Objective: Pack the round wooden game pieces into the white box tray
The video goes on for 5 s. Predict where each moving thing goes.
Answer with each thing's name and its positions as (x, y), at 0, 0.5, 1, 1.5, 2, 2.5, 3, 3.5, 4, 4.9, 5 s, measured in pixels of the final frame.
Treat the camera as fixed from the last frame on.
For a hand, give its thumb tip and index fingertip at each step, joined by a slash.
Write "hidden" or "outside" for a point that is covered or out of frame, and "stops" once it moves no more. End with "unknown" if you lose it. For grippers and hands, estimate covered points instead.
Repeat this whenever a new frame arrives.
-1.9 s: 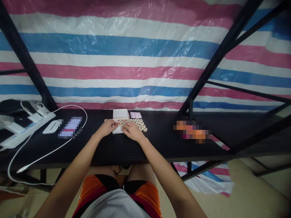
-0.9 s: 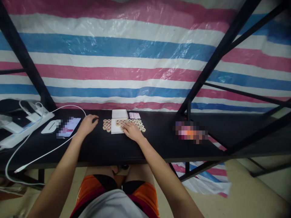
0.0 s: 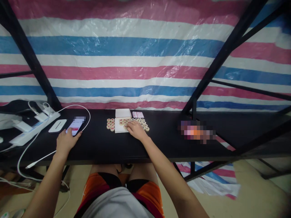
round wooden piece with red character: hidden hidden hidden hidden hidden hidden (117, 123) (122, 139) (122, 139) (116, 137) (111, 136)
round wooden piece with black character: hidden hidden hidden hidden hidden hidden (137, 127) (125, 138) (125, 138) (127, 138) (127, 138)
left hand: (81, 132)/(72, 130) (81, 131)/(72, 131) (81, 130)/(71, 128) (102, 130)/(102, 127) (113, 120)/(115, 120) (117, 123)/(119, 122) (118, 123)/(120, 122) (122, 140)/(124, 140) (121, 140)/(123, 139) (116, 138)/(117, 137) (112, 138)/(112, 136)
right hand: (128, 126)/(127, 128) (127, 126)/(127, 128) (127, 126)/(126, 128) (124, 130)/(124, 130) (144, 123)/(142, 122) (136, 130)/(133, 127) (136, 129)/(135, 125) (124, 142)/(122, 139) (125, 141)/(122, 136) (127, 138)/(124, 136) (127, 138)/(124, 136)

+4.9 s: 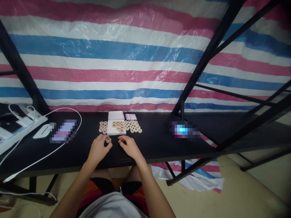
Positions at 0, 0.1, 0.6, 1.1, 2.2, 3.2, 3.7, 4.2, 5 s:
round wooden piece with red character: (108, 140) (104, 140) (98, 134) (100, 132) (104, 132) stops
round wooden piece with black character: (121, 140) (120, 140) (120, 140) (120, 140) (120, 141) (130, 132) stops
left hand: (109, 142)/(109, 140) (105, 141)/(104, 140) (98, 137)/(98, 136) (99, 136)/(100, 132) (117, 143)/(119, 142) unknown
right hand: (120, 141)/(117, 139) (120, 141)/(117, 139) (120, 141)/(117, 139) (120, 141)/(117, 139) (121, 142)/(117, 140) (130, 137)/(129, 130) (130, 137)/(129, 131) (130, 137)/(129, 132) (128, 138)/(126, 138)

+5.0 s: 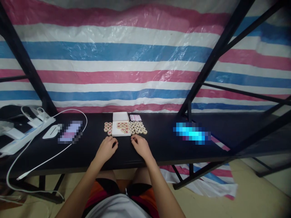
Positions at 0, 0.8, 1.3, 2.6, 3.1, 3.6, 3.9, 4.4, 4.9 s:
round wooden piece with red character: (124, 130) (125, 130) (125, 129) (105, 133) stops
left hand: (117, 143)/(117, 144) (125, 130)/(126, 131) (124, 130)/(126, 131) (107, 132)/(106, 134) (105, 132)/(106, 132) (78, 135)/(72, 130) (77, 138)/(68, 134) stops

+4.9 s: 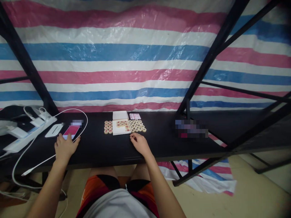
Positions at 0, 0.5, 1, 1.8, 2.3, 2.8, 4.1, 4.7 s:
left hand: (79, 137)/(70, 135) (79, 137)/(70, 134) (79, 137)/(70, 134) (78, 137)/(70, 132) (89, 139)/(90, 135) (112, 144)/(114, 142) stops
right hand: (132, 137)/(130, 137) (132, 138)/(130, 137) (132, 137)/(130, 137) (132, 138)/(130, 137) (133, 137)/(130, 135) (134, 136)/(132, 133) (121, 135)/(124, 133) (121, 134)/(123, 133)

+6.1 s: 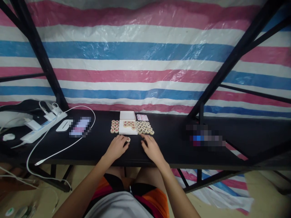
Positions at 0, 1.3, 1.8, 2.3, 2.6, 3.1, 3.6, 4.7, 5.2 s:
round wooden piece with red character: (128, 140) (127, 141) (116, 141) (107, 125) (109, 122) stops
left hand: (128, 143)/(129, 140) (127, 143)/(128, 143) (116, 143)/(117, 142) (106, 126)/(108, 125) (108, 126)/(110, 122) (114, 130)/(117, 128) (125, 143)/(127, 143) stops
right hand: (144, 141)/(140, 135) (195, 138)/(198, 130) (151, 140)/(149, 138) (130, 142)/(128, 142) (131, 141)/(129, 141) (132, 140)/(129, 141) (139, 137)/(138, 136) (133, 128)/(132, 128) (131, 127)/(130, 124)

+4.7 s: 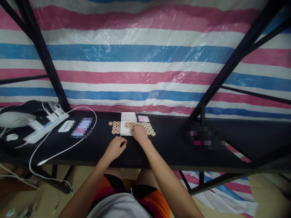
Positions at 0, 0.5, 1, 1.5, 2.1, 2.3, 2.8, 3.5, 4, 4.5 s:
round wooden piece with red character: (133, 128) (131, 125) (129, 142) (128, 143) (127, 140) (113, 130) (110, 126) stops
round wooden game piece: (127, 126) (127, 126) (127, 126) (127, 126) (127, 126) (127, 126) (127, 126) (127, 126) (126, 127) (131, 142)
left hand: (125, 143)/(127, 144) (124, 143)/(127, 143) (127, 144)/(129, 142) (128, 145)/(128, 145) (126, 142)/(127, 140) (115, 131)/(114, 130) (109, 127)/(110, 126) (109, 126)/(110, 124) (122, 142)/(125, 142) (123, 143)/(125, 139)
right hand: (134, 129)/(133, 129) (132, 128)/(131, 125) (132, 141)/(130, 139) (131, 144)/(128, 142) (133, 142)/(129, 140) (133, 142)/(129, 140) (133, 142)/(130, 141) (130, 135)/(127, 134) (127, 128)/(126, 128) (130, 143)/(129, 143)

